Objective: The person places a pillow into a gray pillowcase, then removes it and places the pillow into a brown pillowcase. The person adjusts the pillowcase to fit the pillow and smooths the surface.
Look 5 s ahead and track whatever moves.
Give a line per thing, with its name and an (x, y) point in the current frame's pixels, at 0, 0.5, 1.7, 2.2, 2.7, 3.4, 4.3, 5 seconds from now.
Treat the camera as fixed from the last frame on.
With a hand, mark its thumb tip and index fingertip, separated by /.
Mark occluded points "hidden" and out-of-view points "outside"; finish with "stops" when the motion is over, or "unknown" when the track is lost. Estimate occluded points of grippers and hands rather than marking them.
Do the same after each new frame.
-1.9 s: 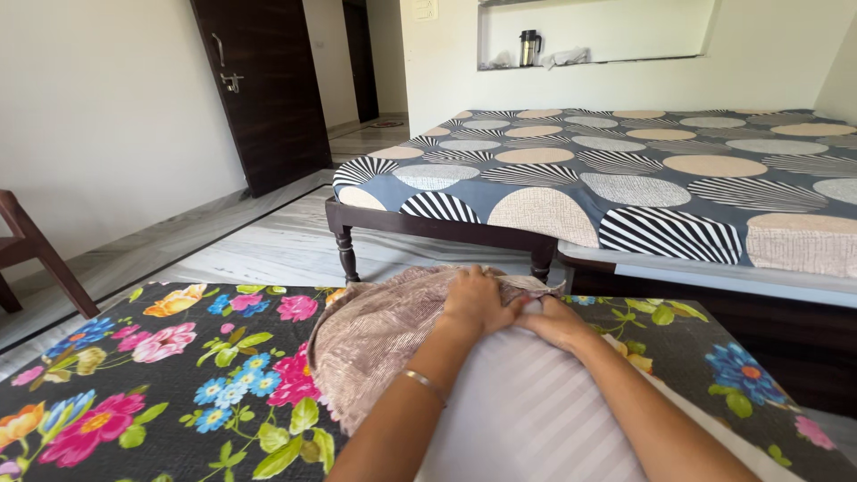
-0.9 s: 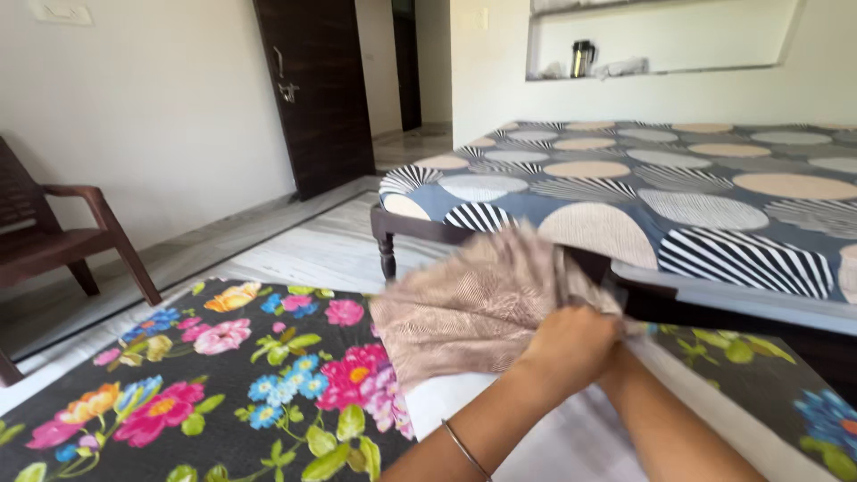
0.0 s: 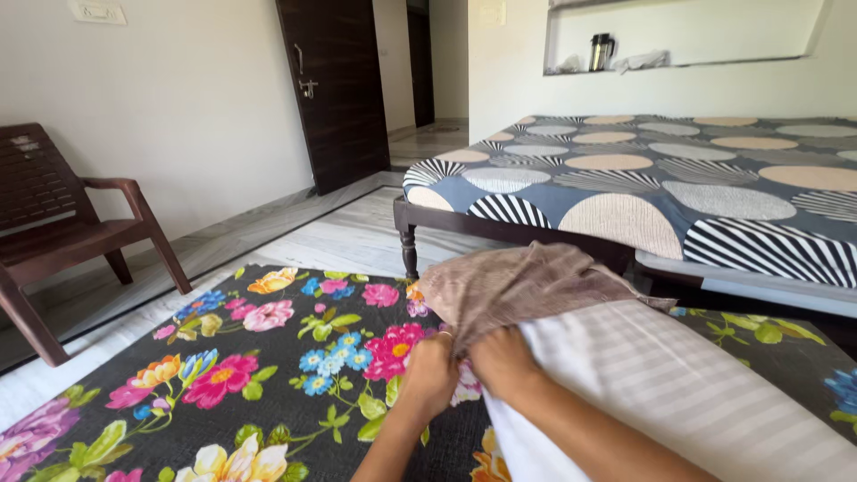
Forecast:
white striped pillow: (629, 382) (610, 379) (586, 367) (614, 428) outside outside (619, 403) (619, 411)
brown patterned pillowcase: (516, 288) (471, 311) (444, 320) (486, 323) (533, 335) (509, 328) (465, 318) (465, 324)
left hand: (451, 356)/(451, 346) (445, 419)/(448, 410) (577, 256)/(569, 258) (667, 340)/(682, 327) (514, 423)/(484, 376) (421, 417)/(417, 410) (427, 431)/(413, 381) (610, 331)/(602, 328)
right hand: (474, 350)/(468, 325) (450, 309)/(452, 292) (558, 313)/(566, 274) (551, 327)/(554, 292) (524, 400)/(522, 349) (450, 452)/(439, 376) (459, 405)/(445, 367) (600, 356)/(598, 334)

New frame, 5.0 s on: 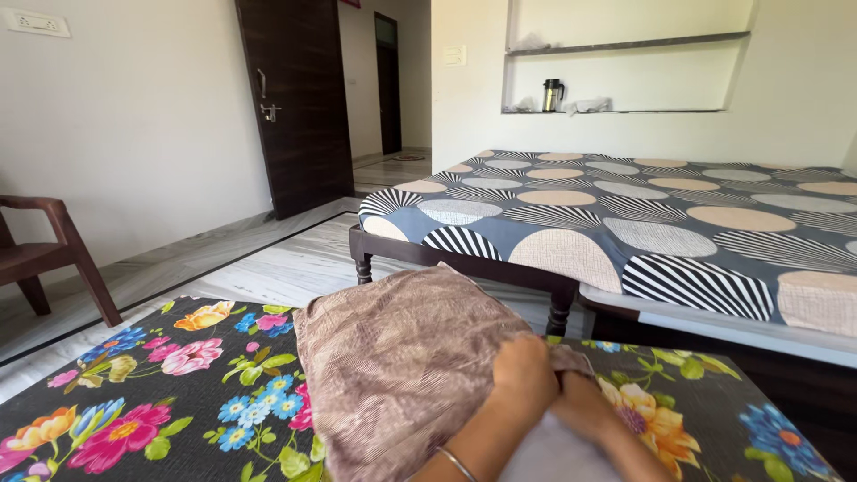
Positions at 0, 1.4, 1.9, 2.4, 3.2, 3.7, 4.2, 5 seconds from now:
white striped pillow: (556, 453) (460, 444) (453, 441) (439, 435) (481, 385) (474, 401) (475, 363) (459, 364)
brown patterned pillowcase: (402, 361) (435, 338) (436, 333) (412, 312) (378, 312) (392, 331) (389, 313) (396, 316)
left hand: (546, 369)/(539, 365) (304, 406)/(306, 369) (316, 364)/(326, 365) (320, 376)/(345, 365) (347, 362)/(350, 376) (341, 421)/(312, 382) (331, 393)/(330, 393) (345, 400)/(332, 388)
right hand: (538, 394)/(538, 370) outside/(328, 405) outside/(326, 408) (383, 360)/(414, 338) (353, 344)/(360, 312) outside/(362, 415) (372, 364)/(384, 339) (408, 437)/(411, 428)

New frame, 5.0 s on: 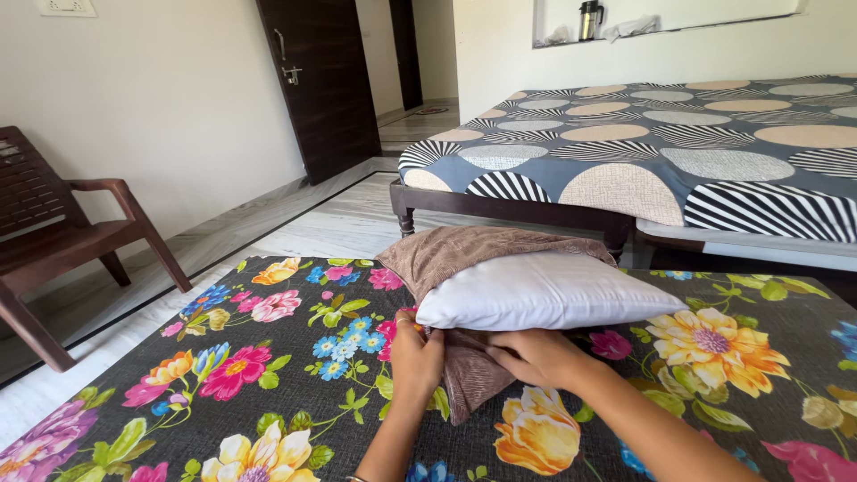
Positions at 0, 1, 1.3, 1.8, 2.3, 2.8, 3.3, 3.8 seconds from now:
white striped pillow: (542, 292) (568, 308) (560, 295) (537, 294) (543, 309) (546, 300) (555, 315) (565, 299)
brown patterned pillowcase: (475, 252) (479, 263) (483, 251) (466, 253) (461, 258) (466, 262) (496, 267) (503, 265)
left hand: (438, 329)/(423, 320) (484, 365)/(497, 355) (482, 369)/(487, 354) (477, 387)/(479, 351) (457, 381)/(451, 374) (470, 369)/(451, 368) (590, 389)/(559, 386) (629, 375)/(616, 370)
right hand: (498, 359)/(498, 353) (496, 415)/(492, 381) (505, 375)/(504, 345) (501, 382)/(492, 355) (475, 368)/(460, 357) (516, 364)/(510, 346) (597, 354)/(595, 315) (592, 333)/(590, 320)

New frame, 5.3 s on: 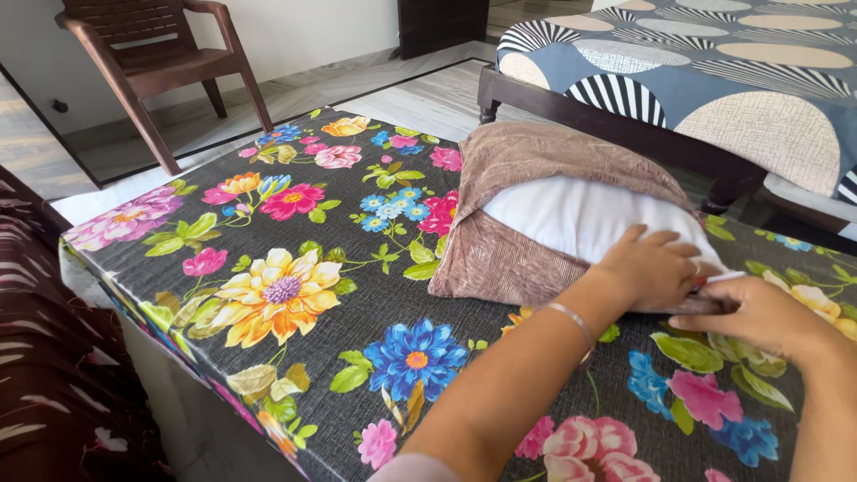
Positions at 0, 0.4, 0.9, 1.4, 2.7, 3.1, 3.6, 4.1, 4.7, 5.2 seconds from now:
white striped pillow: (583, 218) (586, 215) (601, 202) (585, 209) (589, 251) (582, 252) hidden hidden hidden (566, 331)
brown patterned pillowcase: (549, 167) (573, 165) (585, 167) (590, 149) (572, 176) (580, 205) (638, 24) (651, 9) (568, 175) (568, 244)
left hand: (696, 291)/(704, 273) (693, 277)/(695, 268) (566, 224)/(537, 232) (543, 237)/(526, 249) (494, 198)/(501, 194) (433, 205)/(427, 199) outside outside (441, 200)/(429, 198) (534, 164)/(512, 141)
right hand: (675, 327)/(697, 321) (729, 292)/(742, 262) (708, 268)/(715, 240) (664, 258)/(668, 258) (694, 226)/(701, 215) (763, 255)/(758, 238) outside outside (814, 296)/(790, 289) (556, 209)/(568, 173)

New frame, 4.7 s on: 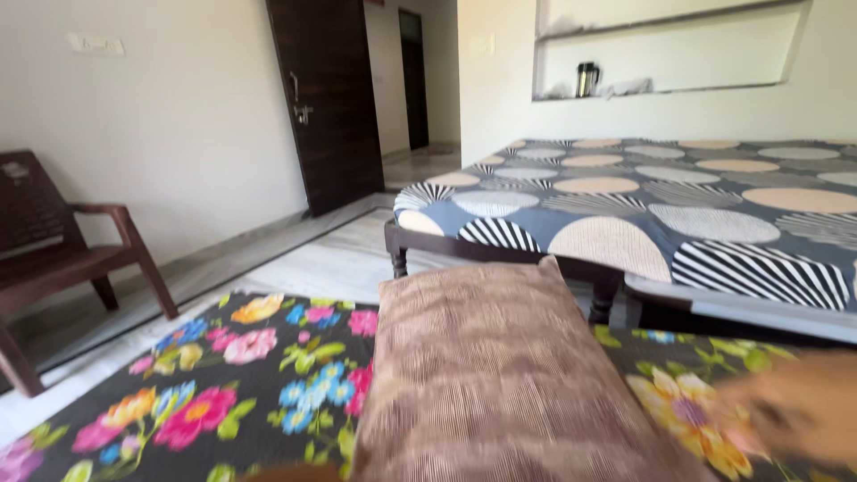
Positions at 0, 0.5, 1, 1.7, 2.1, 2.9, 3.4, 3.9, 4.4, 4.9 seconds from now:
brown patterned pillowcase: (489, 375) (509, 432) (481, 410) (481, 410) (481, 410) (529, 465) (547, 463) (525, 442) (509, 425) (506, 413)
left hand: (368, 435)/(355, 430) (455, 344)/(429, 319) (435, 364)/(415, 334) (422, 369)/(408, 342) (423, 367)/(411, 340) outside (491, 474)/(481, 478) outside (610, 474)/(615, 453) outside
right hand: (734, 444)/(711, 431) (487, 390)/(488, 345) (478, 351)/(479, 322) (470, 317)/(457, 307) (503, 293)/(507, 287) outside outside outside outside/(618, 481) outside

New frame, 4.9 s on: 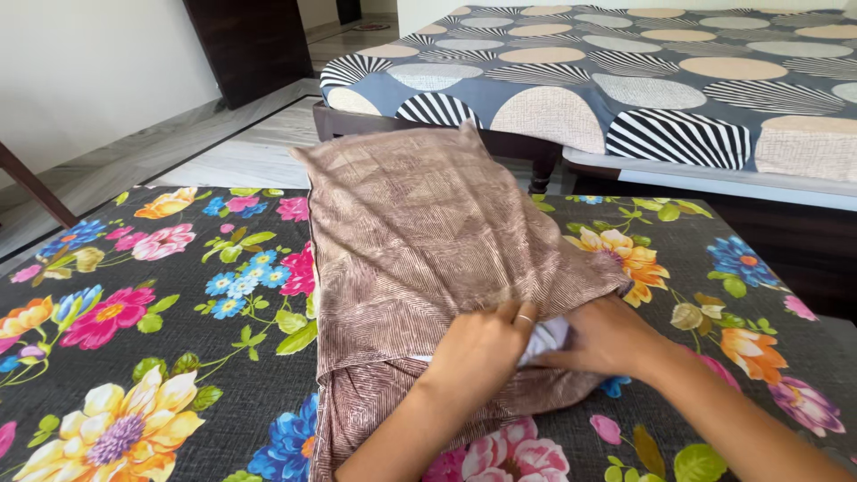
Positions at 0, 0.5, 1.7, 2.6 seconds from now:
white striped pillow: (542, 337) (561, 340) (503, 324) (483, 317)
brown patterned pillowcase: (428, 261) (432, 265) (447, 254) (440, 257)
left hand: (516, 337)/(523, 314) (568, 292)/(575, 272) (348, 342)/(341, 312) (303, 352)/(293, 353)
right hand: (551, 366)/(553, 323) (582, 358)/(577, 289) (455, 374)/(383, 338) (370, 360)/(325, 345)

